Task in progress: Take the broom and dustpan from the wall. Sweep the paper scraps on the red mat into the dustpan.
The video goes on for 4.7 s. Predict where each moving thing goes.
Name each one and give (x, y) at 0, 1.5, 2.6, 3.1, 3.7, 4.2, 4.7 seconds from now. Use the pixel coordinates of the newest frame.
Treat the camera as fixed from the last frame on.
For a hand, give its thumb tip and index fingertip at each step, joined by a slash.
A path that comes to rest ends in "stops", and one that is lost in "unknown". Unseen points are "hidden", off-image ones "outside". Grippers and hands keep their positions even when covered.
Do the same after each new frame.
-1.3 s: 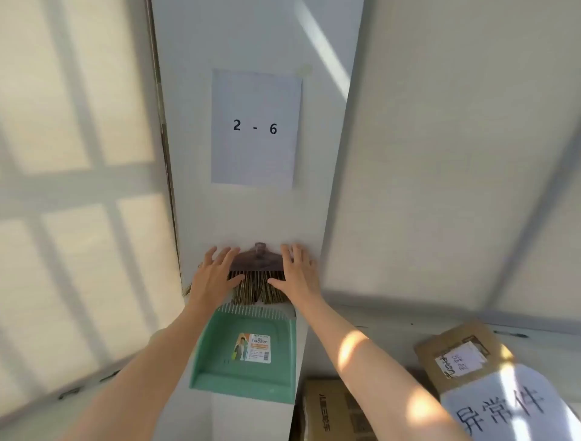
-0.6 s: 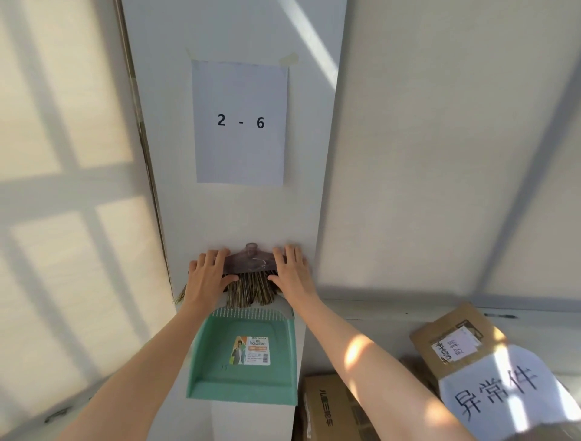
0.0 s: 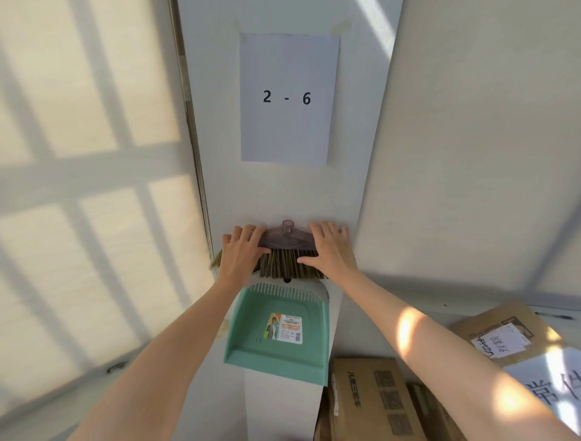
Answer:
purple broom head with brown bristles: (286, 249) (298, 242) outside hidden hidden hidden outside
green dustpan with gray comb edge: (280, 330) (286, 326) outside hidden hidden hidden hidden
left hand: (266, 253)/(260, 233) (275, 299)/(278, 270) outside unknown
right hand: (299, 261)/(314, 230) (312, 250)/(332, 254) outside unknown

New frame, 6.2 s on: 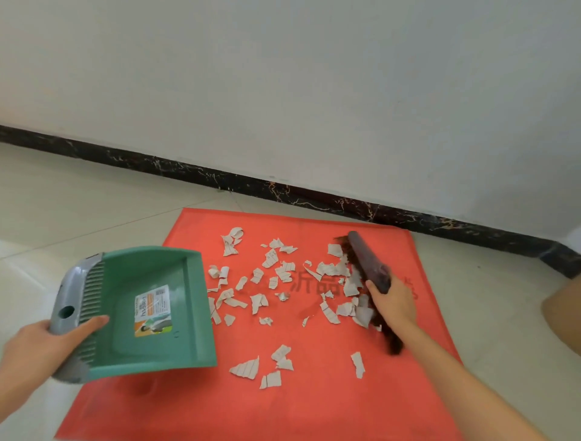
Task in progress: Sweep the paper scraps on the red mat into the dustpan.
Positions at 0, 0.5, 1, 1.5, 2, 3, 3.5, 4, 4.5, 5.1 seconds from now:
purple broom head with brown bristles: (368, 277) (410, 293) (315, 282) (315, 304) (224, 380) (224, 295) (225, 184) (222, 240) (272, 258) (277, 253)
green dustpan with gray comb edge: (141, 312) (116, 327) (93, 341) (88, 348) (35, 367) (40, 373) (51, 368) (85, 359) (117, 350) (143, 338)
pile of white paper scraps: (289, 291) (282, 298) (261, 301) (263, 298) (246, 289) (274, 278) (264, 281) (265, 281) (280, 290) (284, 293)
right hand: (369, 282)/(378, 279) (406, 290)/(418, 286) (318, 283)/(329, 283) (308, 311)/(322, 309) (247, 393)/(269, 375) (229, 293)/(243, 300) (242, 197)/(245, 185) (247, 235)/(234, 226) (300, 253)/(288, 241) (305, 259)/(295, 248)

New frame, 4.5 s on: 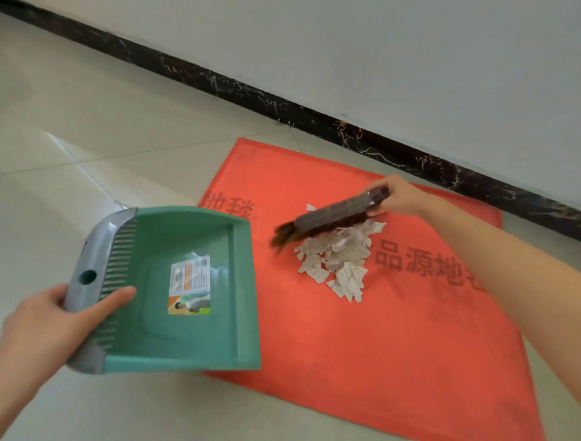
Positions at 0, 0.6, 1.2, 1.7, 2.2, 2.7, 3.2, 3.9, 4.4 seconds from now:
purple broom head with brown bristles: (336, 216) (339, 211) (363, 190) (374, 194) (439, 230) (377, 262) (327, 260) (360, 236) (360, 265)
green dustpan with gray comb edge: (172, 289) (196, 277) (187, 291) (188, 298) (216, 280) (236, 267) (241, 266) (244, 268) (244, 271)
pile of white paper scraps: (340, 255) (341, 256) (342, 260) (342, 260) (342, 260) (335, 261) (303, 258) (236, 273) (237, 273)
left hand: (124, 301)/(101, 296) (166, 282)/(135, 286) (163, 288)/(129, 301) (158, 296)/(133, 308) (192, 277)/(166, 292) (214, 262)/(188, 284) (222, 257)/(198, 277) (224, 263)/(199, 284) (225, 265)/(200, 285)
right hand: (371, 218)/(359, 201) (371, 224)/(363, 210) (377, 203)/(380, 194) (394, 205)/(402, 190) (441, 240)/(455, 237) (369, 263)/(375, 264) (320, 264)/(327, 266) (360, 242)/(367, 236) (357, 284)/(366, 286)

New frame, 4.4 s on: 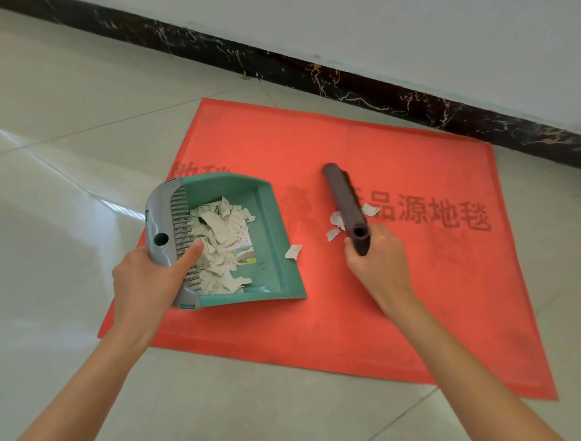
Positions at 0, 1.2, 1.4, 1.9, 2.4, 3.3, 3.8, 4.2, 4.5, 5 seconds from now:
purple broom head with brown bristles: (351, 218) (317, 239) (273, 257) (316, 238) (246, 256) (300, 231) (275, 249) (264, 247) (311, 233) (325, 213)
green dustpan with gray comb edge: (224, 241) (227, 245) (224, 247) (253, 242) (265, 239) (255, 242) (252, 242) (256, 241) (256, 241) (260, 211)
pile of white paper scraps: (220, 246) (227, 251) (220, 254) (257, 251) (255, 251) (251, 250) (241, 247) (238, 248) (252, 252) (252, 226)
left hand: (200, 237)/(177, 263) (202, 245)/(183, 267) (205, 247)/(187, 271) (199, 260)/(217, 266) (209, 261)/(227, 264) (212, 257)/(229, 261) (212, 257)/(231, 263) (212, 259)/(230, 265) (237, 264)/(219, 259) (254, 252)/(235, 235)
right hand: (350, 239)/(359, 239) (315, 258)/(324, 259) (279, 276)/(289, 276) (317, 260)/(327, 257) (245, 281)/(257, 277) (308, 240)/(337, 256) (282, 255)/(300, 268) (266, 264)/(275, 265) (317, 255)/(331, 260) (327, 219)/(359, 233)

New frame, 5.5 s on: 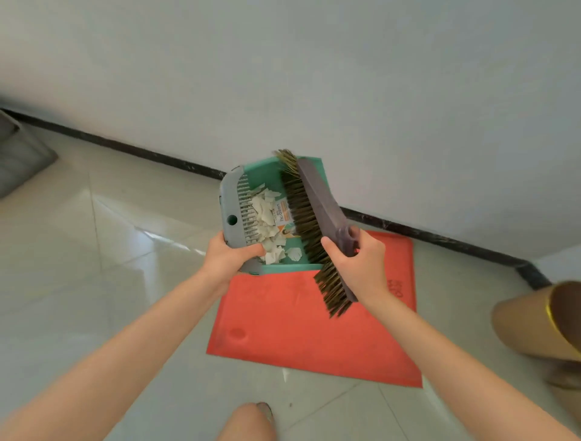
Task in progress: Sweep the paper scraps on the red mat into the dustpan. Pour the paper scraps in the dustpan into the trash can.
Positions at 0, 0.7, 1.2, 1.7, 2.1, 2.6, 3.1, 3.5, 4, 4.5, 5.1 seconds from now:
purple broom head with brown bristles: (320, 227) hidden hidden hidden outside outside outside outside outside outside outside
green dustpan with gray comb edge: (275, 216) hidden hidden outside outside outside outside outside outside outside outside
pile of white paper scraps: (268, 225) (544, 153) outside outside outside (543, 267) (537, 252) (555, 250) (566, 256) (557, 323) (554, 332)

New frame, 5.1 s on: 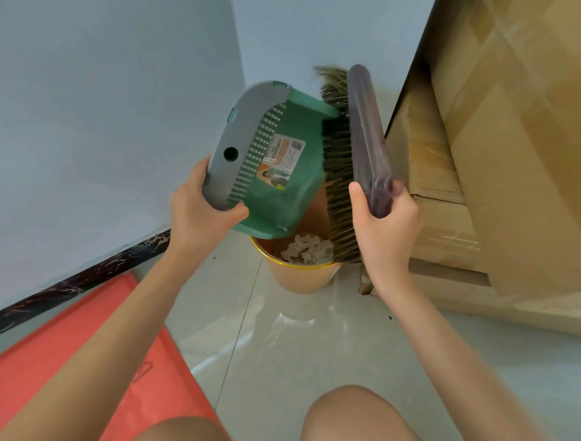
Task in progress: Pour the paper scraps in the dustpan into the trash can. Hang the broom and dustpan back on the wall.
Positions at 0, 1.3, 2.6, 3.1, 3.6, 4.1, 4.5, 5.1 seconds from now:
purple broom head with brown bristles: (354, 159) (373, 178) hidden hidden hidden hidden hidden hidden
green dustpan with gray comb edge: (271, 160) (257, 141) hidden hidden hidden hidden hidden hidden
left hand: (242, 206)/(225, 159) (230, 196)/(204, 185) unknown
right hand: (357, 183)/(367, 199) (374, 207)/(393, 230) unknown

